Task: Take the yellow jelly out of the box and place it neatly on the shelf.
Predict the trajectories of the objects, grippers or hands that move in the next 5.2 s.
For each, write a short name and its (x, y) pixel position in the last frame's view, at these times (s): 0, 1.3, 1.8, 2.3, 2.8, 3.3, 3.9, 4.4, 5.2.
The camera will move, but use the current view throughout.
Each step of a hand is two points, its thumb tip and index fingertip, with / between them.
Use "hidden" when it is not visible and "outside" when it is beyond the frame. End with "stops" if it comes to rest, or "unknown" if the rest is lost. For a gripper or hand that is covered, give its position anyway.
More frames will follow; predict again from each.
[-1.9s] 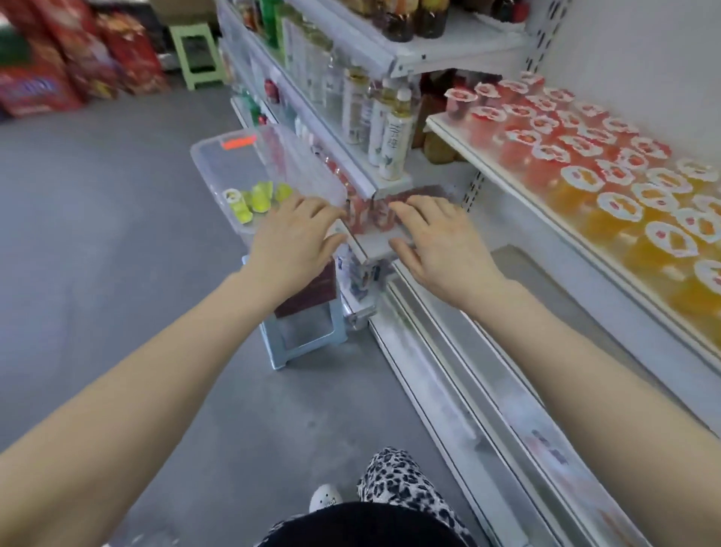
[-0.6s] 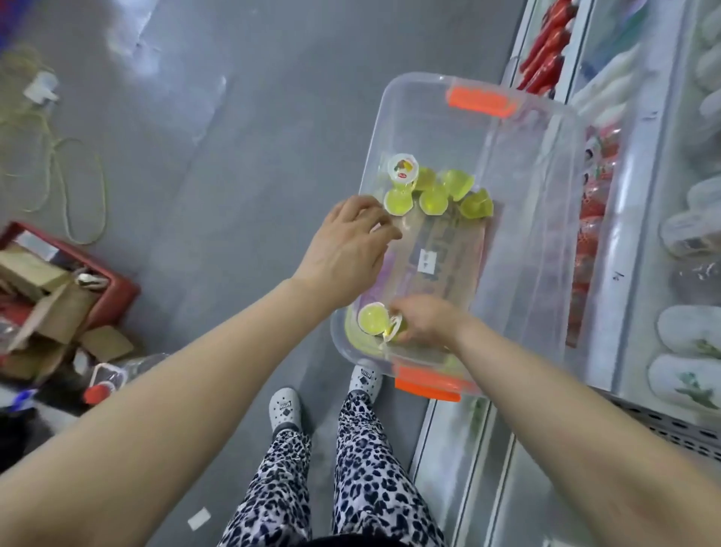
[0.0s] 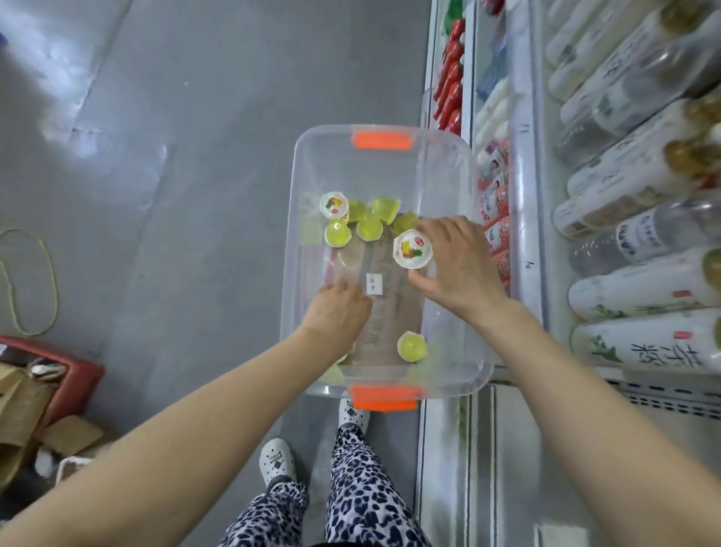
yellow-green jelly cup: (412, 249) (481, 350) outside hidden hidden hidden hidden hidden hidden
yellow-green jelly cup: (339, 356) (371, 337) outside hidden hidden hidden hidden hidden hidden
left hand: (350, 319)/(358, 303) (358, 376)/(371, 324) outside unknown
right hand: (414, 271)/(422, 236) (452, 373)/(494, 331) outside unknown

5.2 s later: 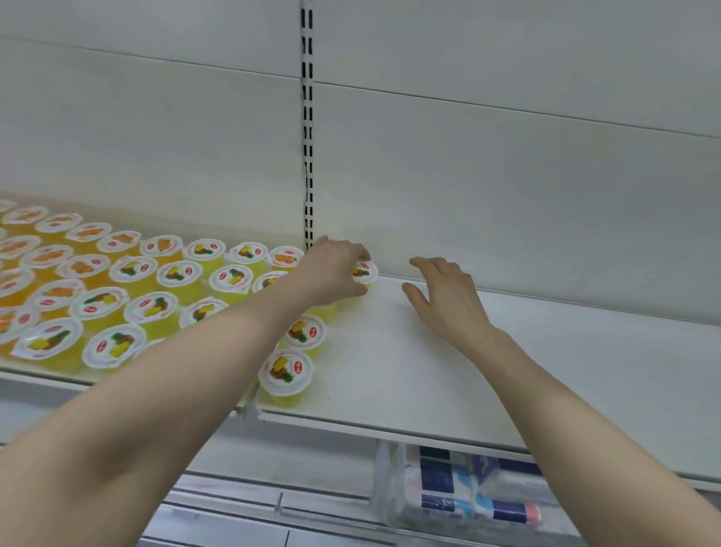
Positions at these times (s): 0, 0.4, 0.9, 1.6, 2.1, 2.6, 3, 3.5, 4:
left hand: (365, 285)/(364, 257) (377, 287)/(370, 251) (299, 262)/(299, 228) outside outside outside outside outside outside
right hand: (409, 285)/(416, 262) (411, 280)/(416, 256) (360, 259)/(363, 227) outside outside outside outside outside outside

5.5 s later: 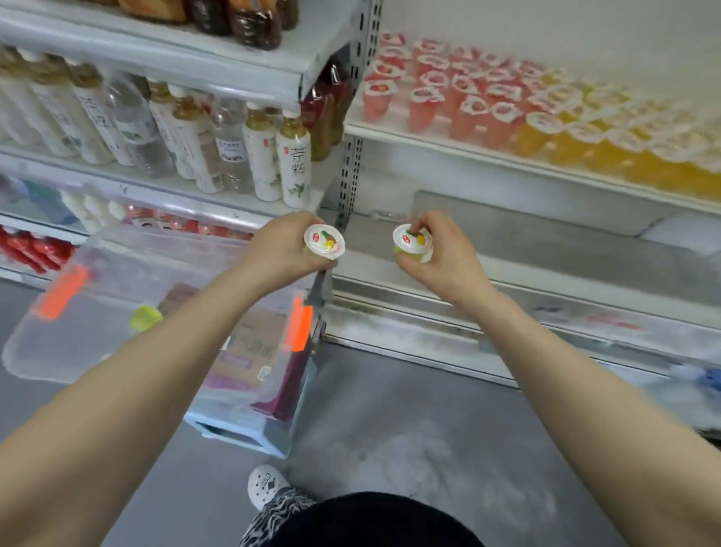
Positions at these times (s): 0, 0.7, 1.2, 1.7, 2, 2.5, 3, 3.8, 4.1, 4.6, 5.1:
yellow-green jelly cup: (412, 241) outside outside outside outside outside outside outside outside outside hidden
yellow-green jelly cup: (324, 241) (717, 268) outside outside outside outside outside outside outside hidden hidden
left hand: (336, 263)/(324, 234) outside outside outside outside outside outside outside outside outside (597, 248)/(566, 220)
right hand: (400, 257)/(412, 235) outside outside outside outside outside outside outside outside outside (623, 234)/(602, 195)

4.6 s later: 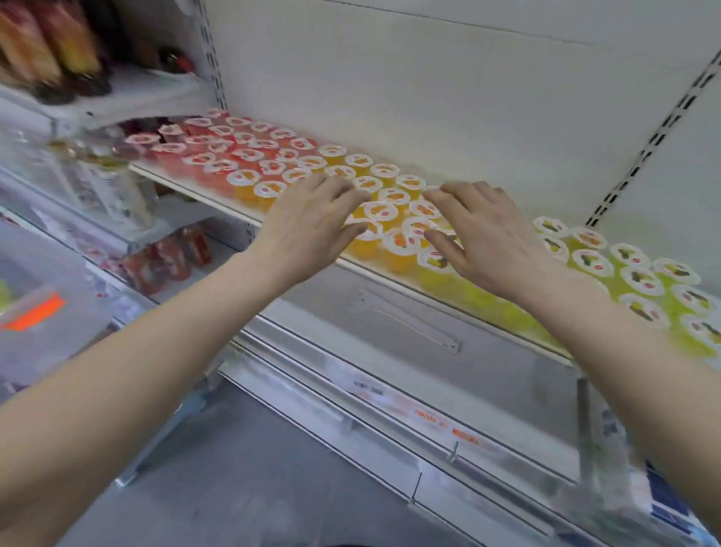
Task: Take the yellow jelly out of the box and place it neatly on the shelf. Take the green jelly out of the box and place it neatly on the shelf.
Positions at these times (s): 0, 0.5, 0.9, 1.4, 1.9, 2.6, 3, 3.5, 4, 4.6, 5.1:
yellow-green jelly cup: hidden outside outside outside outside (39, 321) (56, 321) (19, 280) (20, 241) (206, 268) (468, 340)
yellow-green jelly cup: hidden outside outside outside outside outside (22, 311) outside outside (164, 258) (389, 299)
left hand: (363, 223)/(360, 192) (94, 258)/(91, 233) outside outside outside outside outside outside outside (133, 278)/(140, 248) (383, 334)/(384, 293)
right hand: (432, 230)/(436, 195) (152, 258)/(155, 223) (15, 281)/(6, 254) outside outside (37, 308)/(21, 309) (53, 307)/(40, 305) (4, 282)/(1, 268) outside/(5, 231) (174, 280)/(194, 266) (438, 353)/(472, 343)

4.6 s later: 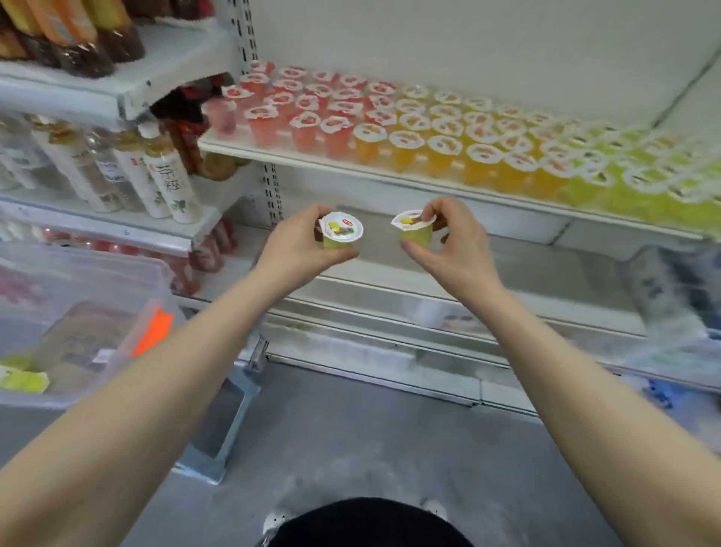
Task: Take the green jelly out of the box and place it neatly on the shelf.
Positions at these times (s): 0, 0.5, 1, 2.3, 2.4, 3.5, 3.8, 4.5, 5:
yellow-green jelly cup: (415, 227) (691, 231) outside outside outside outside outside outside hidden
yellow-green jelly cup: (340, 230) (620, 217) outside outside outside outside outside outside hidden
left hand: (357, 252)/(340, 222) (639, 241)/(616, 208) outside outside outside outside outside (697, 117)/(676, 105) (443, 193)/(426, 174)
right hand: (405, 244)/(424, 225) (683, 245)/(717, 229) outside outside outside outside outside outside (493, 189)/(479, 157)

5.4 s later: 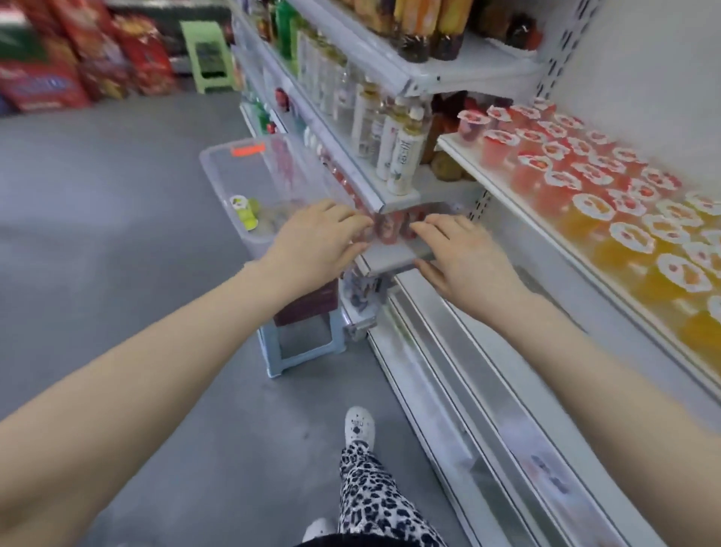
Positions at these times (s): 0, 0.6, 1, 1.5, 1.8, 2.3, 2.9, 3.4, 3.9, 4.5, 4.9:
yellow-green jelly cup: (248, 220) (248, 220) (248, 220) (254, 222) (270, 222) (298, 223) (304, 223) (302, 192) (325, 183) (527, 249) outside
yellow-green jelly cup: (252, 206) (252, 206) (252, 206) (252, 206) (252, 206) hidden hidden (266, 193) (274, 189) (429, 242) (719, 338)
left hand: (365, 244)/(366, 220) (247, 206)/(242, 194) (230, 200)/(227, 191) (227, 195)/(227, 192) (227, 196)/(227, 192) (251, 191)/(253, 190) (274, 211)/(279, 209) (265, 192)/(264, 179) (277, 192)/(273, 174) (440, 260)/(437, 229) outside
right hand: (421, 262)/(420, 227) (303, 198)/(296, 185) (261, 211)/(249, 202) (260, 211)/(255, 212) (284, 228)/(276, 227) (295, 215)/(296, 210) (300, 218)/(299, 209) (293, 192)/(298, 178) (316, 188)/(327, 173) (505, 263)/(536, 249) outside

